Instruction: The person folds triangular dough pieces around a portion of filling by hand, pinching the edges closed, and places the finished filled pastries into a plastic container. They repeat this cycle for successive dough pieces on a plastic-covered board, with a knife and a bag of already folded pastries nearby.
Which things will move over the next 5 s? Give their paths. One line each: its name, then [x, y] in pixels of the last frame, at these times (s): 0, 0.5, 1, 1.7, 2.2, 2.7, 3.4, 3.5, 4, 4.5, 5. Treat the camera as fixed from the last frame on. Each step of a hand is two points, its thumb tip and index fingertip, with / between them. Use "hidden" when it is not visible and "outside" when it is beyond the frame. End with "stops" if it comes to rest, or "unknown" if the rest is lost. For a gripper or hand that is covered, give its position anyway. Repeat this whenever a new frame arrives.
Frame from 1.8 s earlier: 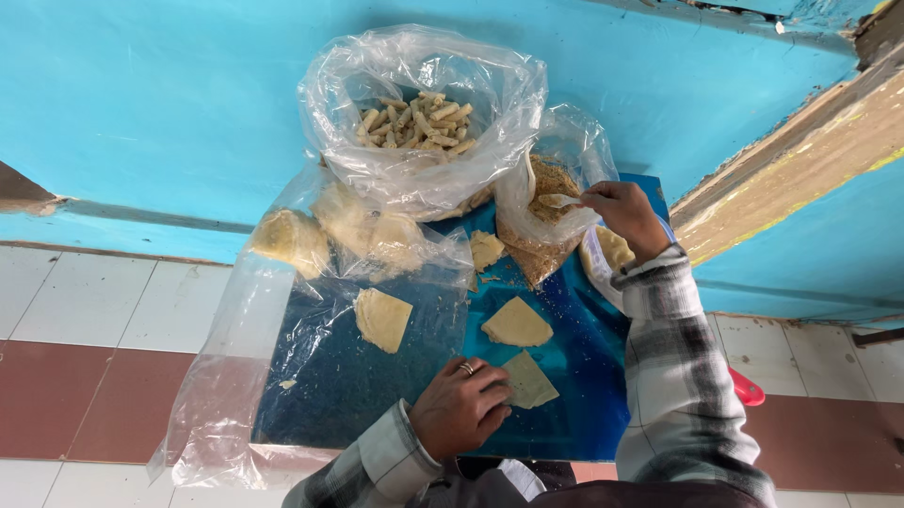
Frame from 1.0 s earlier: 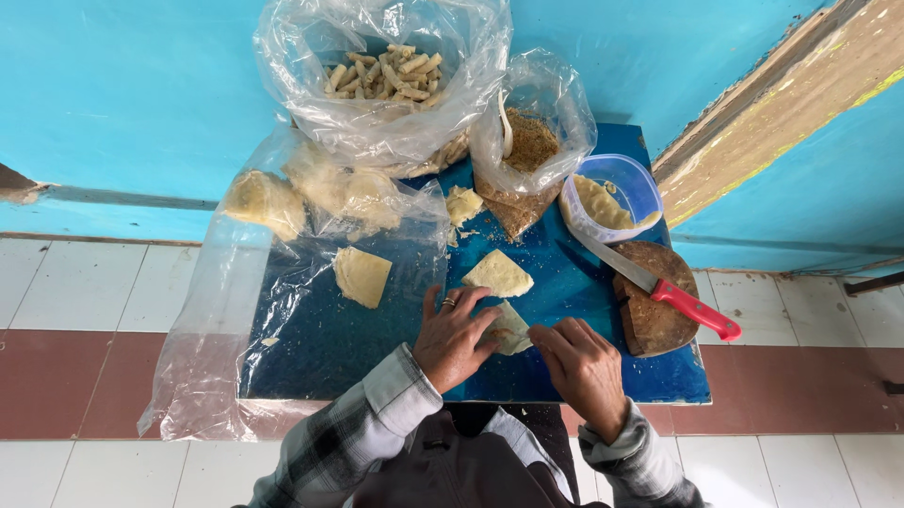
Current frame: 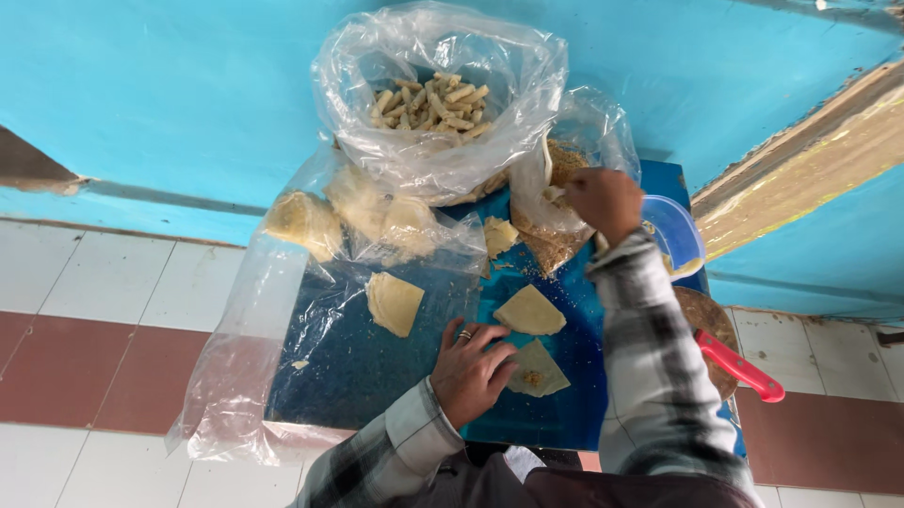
clear plastic spoon: [564, 195] [593, 220] [555, 378] [560, 366] [573, 196] [574, 187] stops
thin dough wrapper: [535, 371] [535, 371] [535, 371] [535, 371] [535, 371] [532, 369] [532, 360] [533, 357] stops
left hand: [512, 368]/[509, 356] [512, 367]/[511, 358] [529, 371]/[528, 347] [527, 379]/[527, 353] [502, 383]/[492, 373] [515, 383]/[510, 375] [528, 395]/[534, 374] [526, 394]/[538, 369] [525, 398]/[532, 384] [532, 384]/[526, 379] [532, 379]/[526, 372]
right hand: [573, 183]/[570, 181] [618, 225]/[612, 223] [577, 387]/[576, 381] [588, 379]/[586, 371] [593, 192]/[595, 178] [559, 389]/[570, 381] [543, 399]/[547, 376] [542, 399]/[549, 375] [542, 402]/[546, 378] [541, 377]/[544, 369] [546, 376]/[543, 367]

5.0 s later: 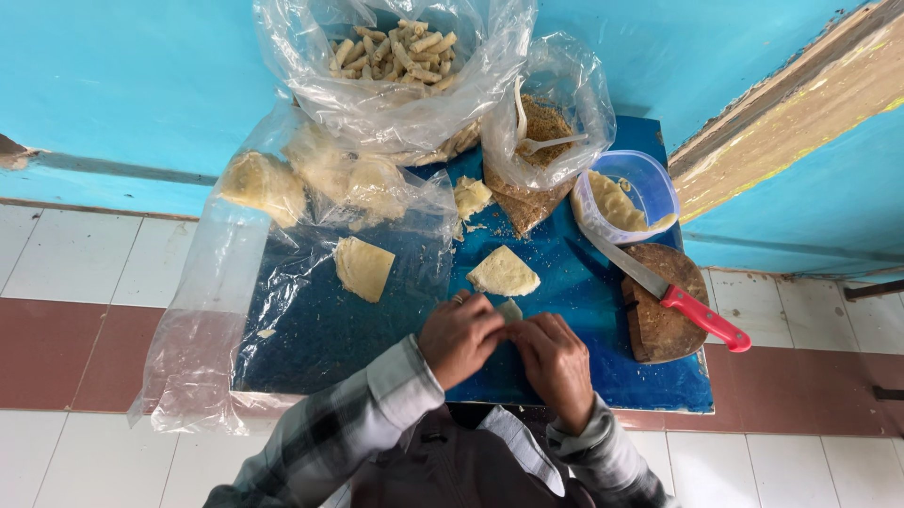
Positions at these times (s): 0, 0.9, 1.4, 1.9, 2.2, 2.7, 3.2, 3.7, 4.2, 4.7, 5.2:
thin dough wrapper: [508, 313] [508, 320] [506, 317] [498, 302] [529, 237] hidden hidden hidden hidden hidden hidden
thin dough wrapper: hidden hidden hidden hidden hidden hidden hidden [504, 267] [498, 266] [563, 258] [504, 339]
left hand: [503, 338]/[496, 331] [497, 337]/[495, 330] [492, 324]/[496, 316] [485, 305]/[492, 291] [453, 278]/[460, 274] [445, 305]/[456, 287] [461, 304]/[475, 279] [468, 305]/[474, 283] [473, 308]/[487, 277] [470, 308]/[480, 287] [468, 346]/[478, 337]
right hand: [516, 334]/[513, 325] [508, 328]/[518, 314] [510, 331]/[510, 315] [501, 338]/[503, 307] [541, 246]/[543, 240] [466, 280]/[474, 265] [493, 275]/[493, 265] [499, 272]/[499, 269] [497, 276]/[501, 260] [573, 248]/[568, 243] [555, 313]/[558, 298]

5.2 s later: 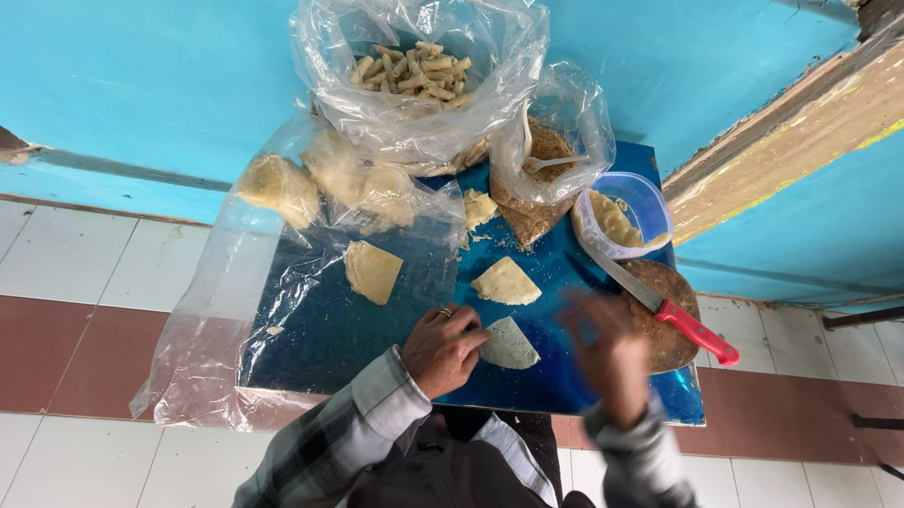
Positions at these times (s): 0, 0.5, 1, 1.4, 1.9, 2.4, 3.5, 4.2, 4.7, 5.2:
clear plastic spoon: [552, 161] [552, 161] [552, 161] [552, 161] [552, 161] [548, 168] [540, 325] [537, 352] [572, 172] [536, 169]
left hand: [475, 347]/[485, 339] [470, 348]/[477, 344] [472, 345]/[478, 340] [471, 347]/[483, 334] [473, 348]/[484, 334] [474, 345]/[485, 331] [493, 352]/[497, 320] [508, 350]/[514, 312] [479, 345]/[475, 333] [478, 337]/[474, 335]
right hand: [562, 316]/[565, 301] [603, 254]/[615, 250] [600, 251]/[614, 229] [532, 338]/[500, 317] [552, 328]/[524, 324] [556, 162]/[565, 158] [563, 327]/[558, 321] [565, 355]/[563, 350] [599, 182]/[597, 180] [530, 354]/[544, 349]

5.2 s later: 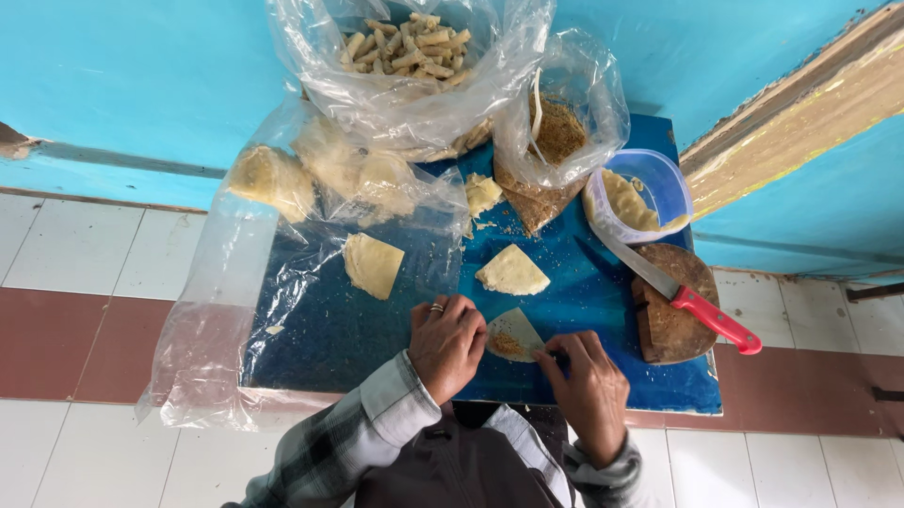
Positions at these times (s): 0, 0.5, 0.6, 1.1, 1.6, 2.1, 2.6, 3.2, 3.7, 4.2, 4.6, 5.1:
thin dough wrapper: [513, 337] [515, 330] [514, 330] [518, 320] [519, 324] [512, 324] [514, 322] [509, 321] [520, 311] [521, 304] [525, 322] [530, 340]
left hand: [482, 335]/[477, 334] [506, 352]/[510, 329] [502, 357]/[511, 328] [507, 336]/[516, 329] [515, 331]/[519, 313] [506, 337]/[509, 326] [509, 318]/[508, 314] [509, 330]/[514, 313] [515, 317]/[519, 305] [511, 305]/[511, 296] [519, 332]/[518, 314] [525, 353]/[526, 331]
right hand: [537, 352]/[552, 347] [523, 356]/[532, 339] [522, 364]/[530, 343] [521, 342]/[522, 330] [527, 350]/[524, 333] [517, 332]/[524, 326] [521, 329]/[521, 320] [522, 321]/[524, 311] [533, 323]/[528, 308] [525, 313]/[526, 289] [527, 331]/[529, 316] [538, 345]/[536, 331]

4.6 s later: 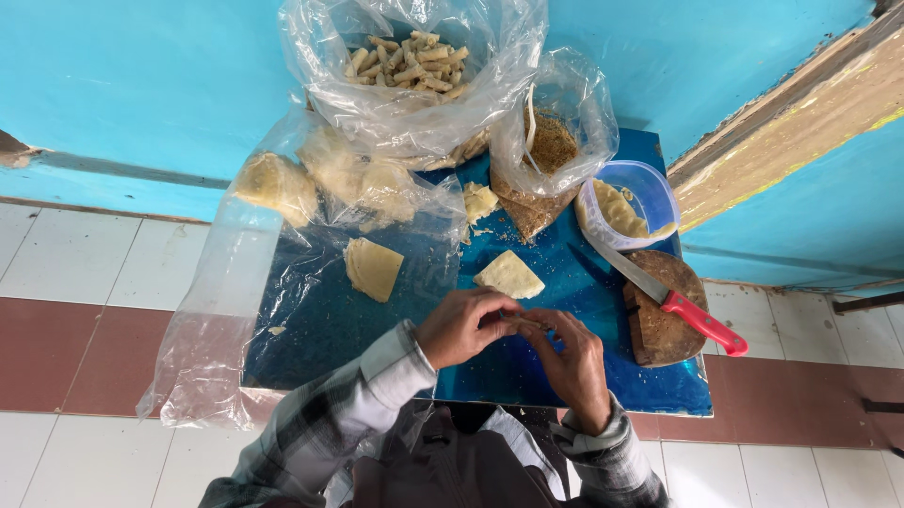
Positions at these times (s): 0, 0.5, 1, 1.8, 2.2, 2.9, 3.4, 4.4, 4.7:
thin dough wrapper: [521, 322] [527, 337] [535, 340] [501, 309] [394, 46] hidden hidden hidden hidden
thin dough wrapper: hidden hidden hidden hidden hidden hidden [507, 264] [509, 338] [509, 338]
left hand: [516, 329]/[515, 313] [522, 348]/[523, 326] [534, 363]/[530, 333] [491, 310]/[498, 301] [412, 55]/outside [478, 275]/[479, 270] [488, 280]/[478, 266] [487, 345]/[482, 338] [490, 336]/[483, 331]
right hand: [523, 328]/[526, 314] [535, 341]/[532, 329] [540, 351]/[542, 335] [599, 251]/[617, 225] [568, 257]/[580, 236] [509, 285]/[508, 276] [523, 268]/[524, 262] [530, 309]/[529, 295] [508, 286]/[508, 276]

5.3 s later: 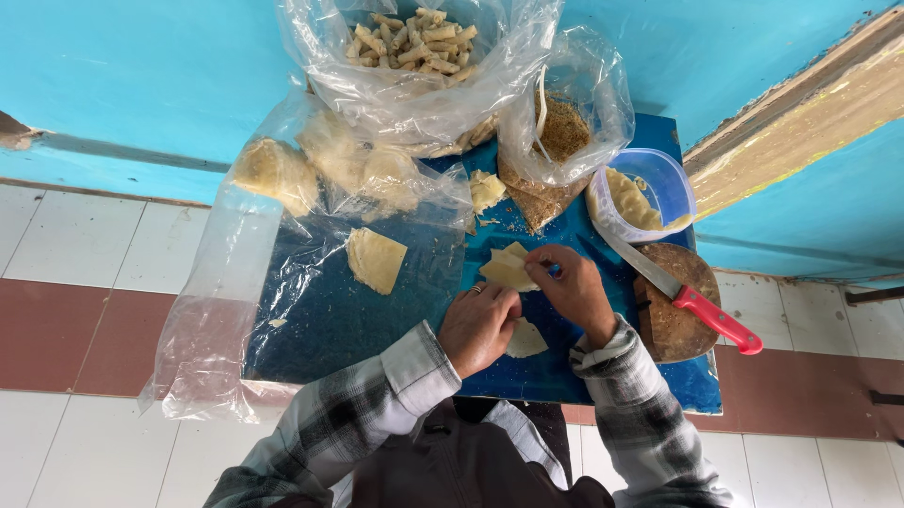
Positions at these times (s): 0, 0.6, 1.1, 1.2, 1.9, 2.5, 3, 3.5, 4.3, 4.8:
stack of triangular dough wrappers: [510, 268] [515, 268] [519, 268] [523, 269] [377, 255] [369, 254] stops
thin dough wrapper: [524, 339] [524, 339] [524, 339] [524, 339] [524, 339] [524, 339] [509, 362] [561, 354] [561, 274] [501, 294]
small thin dough wrapper: hidden hidden hidden [530, 262] [565, 260] [505, 329] [531, 334] [529, 283] [517, 282] [517, 282]
left hand: [515, 326]/[511, 313] [512, 322]/[507, 314] [501, 270]/[491, 253] [505, 269]/[497, 260] [368, 244]/[369, 222] [492, 305]/[489, 304] [519, 319]/[514, 315] [517, 286]/[526, 239] [502, 335]/[514, 321] [456, 282]/[469, 275]
right hand: [530, 266]/[529, 258] [531, 255]/[529, 238] [525, 269]/[532, 248] [531, 265]/[541, 247] [567, 260]/[564, 251] [520, 357]/[511, 343] [526, 371]/[517, 355] [565, 350]/[557, 335] [579, 269]/[567, 261] [514, 318]/[505, 297]

